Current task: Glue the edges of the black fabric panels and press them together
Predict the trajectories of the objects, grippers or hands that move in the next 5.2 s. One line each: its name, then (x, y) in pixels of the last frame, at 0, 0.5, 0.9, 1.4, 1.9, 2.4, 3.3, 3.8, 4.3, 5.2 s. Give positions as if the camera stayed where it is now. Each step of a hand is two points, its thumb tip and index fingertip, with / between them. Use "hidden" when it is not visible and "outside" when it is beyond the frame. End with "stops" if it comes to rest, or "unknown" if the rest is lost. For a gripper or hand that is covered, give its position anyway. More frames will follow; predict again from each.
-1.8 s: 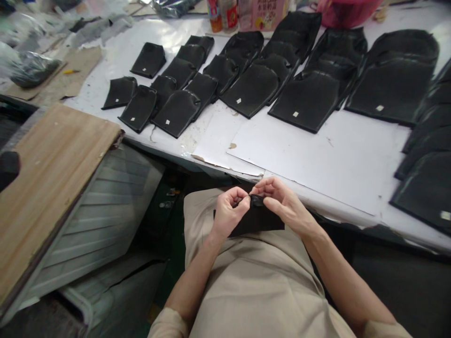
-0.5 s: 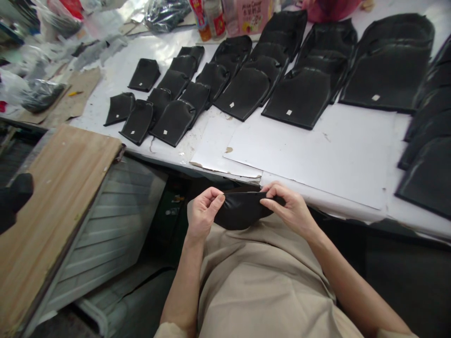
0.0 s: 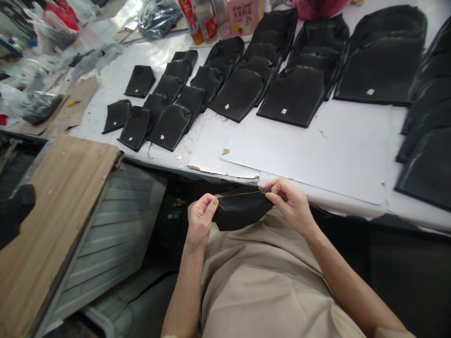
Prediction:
black fabric panel: (241, 210) (241, 211) (237, 211) (242, 206) (240, 210) (243, 207) (254, 214) (252, 210) (251, 211) (250, 215)
left hand: (217, 199)/(216, 208) (216, 199)/(217, 208) (215, 205)/(216, 211) (246, 205)/(239, 210) (241, 196)/(239, 205) (241, 199)/(240, 204) (249, 203)/(244, 208) (249, 203)/(245, 208) (246, 206)/(247, 210) (251, 201)/(247, 208)
right hand: (266, 192)/(275, 201) (264, 189)/(273, 199) (255, 192)/(264, 199) (242, 209)/(252, 205) (247, 205)/(249, 207) (247, 206)/(249, 206) (252, 198)/(253, 195) (253, 210)/(257, 206) (252, 211)/(261, 212) (254, 208)/(254, 211)

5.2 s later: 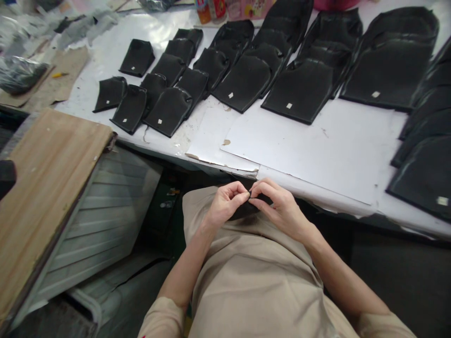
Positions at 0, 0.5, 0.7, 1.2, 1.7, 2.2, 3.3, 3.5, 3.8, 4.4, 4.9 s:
left hand: (250, 193)/(245, 200) (248, 188)/(247, 199) (254, 198)/(250, 198) (253, 196)/(247, 202) (255, 201)/(249, 204) (255, 198)/(251, 202) (256, 202)/(249, 201) (258, 201)/(247, 202) (257, 201)/(248, 203) (253, 193)/(245, 204) (251, 189)/(249, 202)
right hand: (253, 199)/(253, 202) (256, 195)/(257, 198) (256, 193)/(257, 196) (256, 193)/(257, 196) (257, 193)/(259, 195) (257, 194)/(257, 196) (255, 198)/(254, 202) (256, 196)/(255, 199) (256, 196)/(254, 197) (257, 200)/(254, 205) (258, 193)/(258, 196)

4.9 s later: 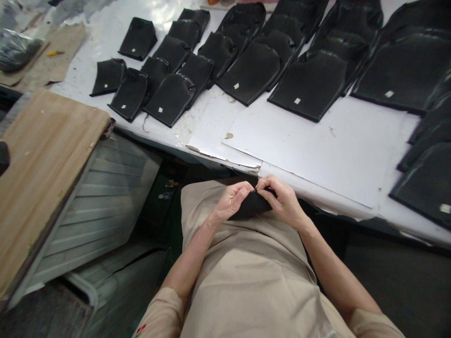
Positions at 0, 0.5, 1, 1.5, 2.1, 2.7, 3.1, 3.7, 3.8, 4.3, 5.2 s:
black fabric panel: (251, 206) (254, 204) (253, 202) (253, 204) (244, 199) (237, 197) (235, 198) (239, 205) (240, 204) (238, 205) (245, 203)
left hand: (252, 185)/(250, 198) (257, 192)/(256, 197) (250, 191)/(249, 195) (255, 194)/(249, 197) (234, 186)/(230, 193) (226, 187)/(223, 194) (231, 190)/(229, 197) (230, 189)/(227, 199) (232, 190)/(227, 200) (224, 187)/(218, 199) (235, 189)/(227, 199)
right hand: (259, 190)/(259, 193) (258, 190)/(259, 189) (257, 195)/(260, 190) (256, 194)/(259, 193) (262, 199)/(264, 192) (252, 194)/(252, 188) (244, 199)/(248, 199) (246, 189)/(256, 196) (246, 189)/(257, 196) (258, 197)/(267, 199) (253, 187)/(264, 192)

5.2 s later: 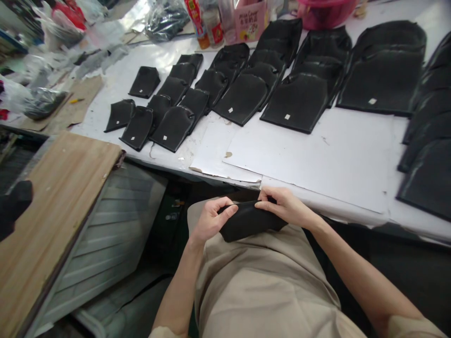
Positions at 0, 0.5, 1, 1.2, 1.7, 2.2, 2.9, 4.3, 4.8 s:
black fabric panel: (249, 220) (244, 221) (243, 222) (245, 221) (250, 216) (257, 220) (248, 223) hidden (125, 171)
black fabric panel with white sticker: (295, 104) (295, 104) (295, 104) (295, 104) (295, 104) (295, 104) (295, 104) (298, 97) (288, 81)
black fabric panel with white sticker: (319, 72) (319, 72) (319, 72) (319, 72) (319, 72) (319, 72) (319, 72) (319, 72) (295, 68)
left hand: (238, 206)/(231, 217) (224, 205)/(218, 217) (221, 208)/(217, 220) (219, 211)/(214, 225) (224, 210)/(223, 221) (258, 199)/(241, 211) (256, 223)/(241, 232) unknown
right hand: (255, 203)/(267, 207) (276, 185)/(276, 194) (276, 190)/(281, 204) (276, 189)/(282, 203) (277, 186)/(283, 203) (278, 193)/(290, 214) (268, 209)/(273, 213) (291, 128)/(286, 124) unknown

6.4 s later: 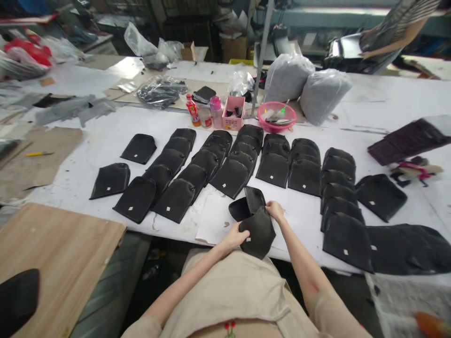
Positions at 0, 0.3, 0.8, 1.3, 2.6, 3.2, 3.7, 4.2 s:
black fabric panel with white sticker: (257, 233) (263, 235) (233, 217) (225, 221) (238, 220) (234, 218) (231, 222) (228, 221)
black fabric panel with white sticker: (248, 202) (277, 203) stops
left hand: (250, 234)/(251, 232) (239, 228)/(241, 223) (219, 216)/(218, 207) (212, 219)/(212, 210) (211, 227)/(209, 226) (201, 200)/(200, 197) (209, 203)/(213, 205) (204, 208)/(207, 208)
right hand: (265, 204)/(268, 203) (283, 208)/(286, 208) (288, 203)/(284, 203) (242, 206)/(243, 200) (261, 209)/(258, 200) (246, 205)/(244, 203) (259, 195)/(248, 194) (247, 199)/(251, 201)

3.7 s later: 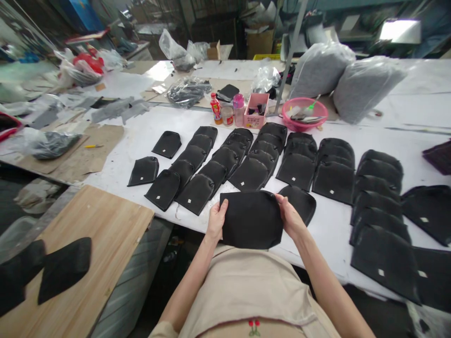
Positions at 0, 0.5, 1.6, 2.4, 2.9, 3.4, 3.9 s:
black fabric panel with white sticker: (251, 220) (247, 219) (245, 221) (245, 223) (242, 224) (245, 227) (245, 233)
left hand: (229, 200)/(232, 202) (224, 203)/(226, 204) (216, 204)/(217, 209) (215, 205)/(217, 208) (213, 204)/(214, 210) (249, 217)/(243, 219) (243, 210)/(239, 220)
right hand: (280, 196)/(268, 195) (267, 200)/(271, 201) (268, 205)/(272, 208) (267, 202)/(276, 210) (265, 204)/(274, 211) (248, 215)/(257, 219) (249, 214)/(254, 219)

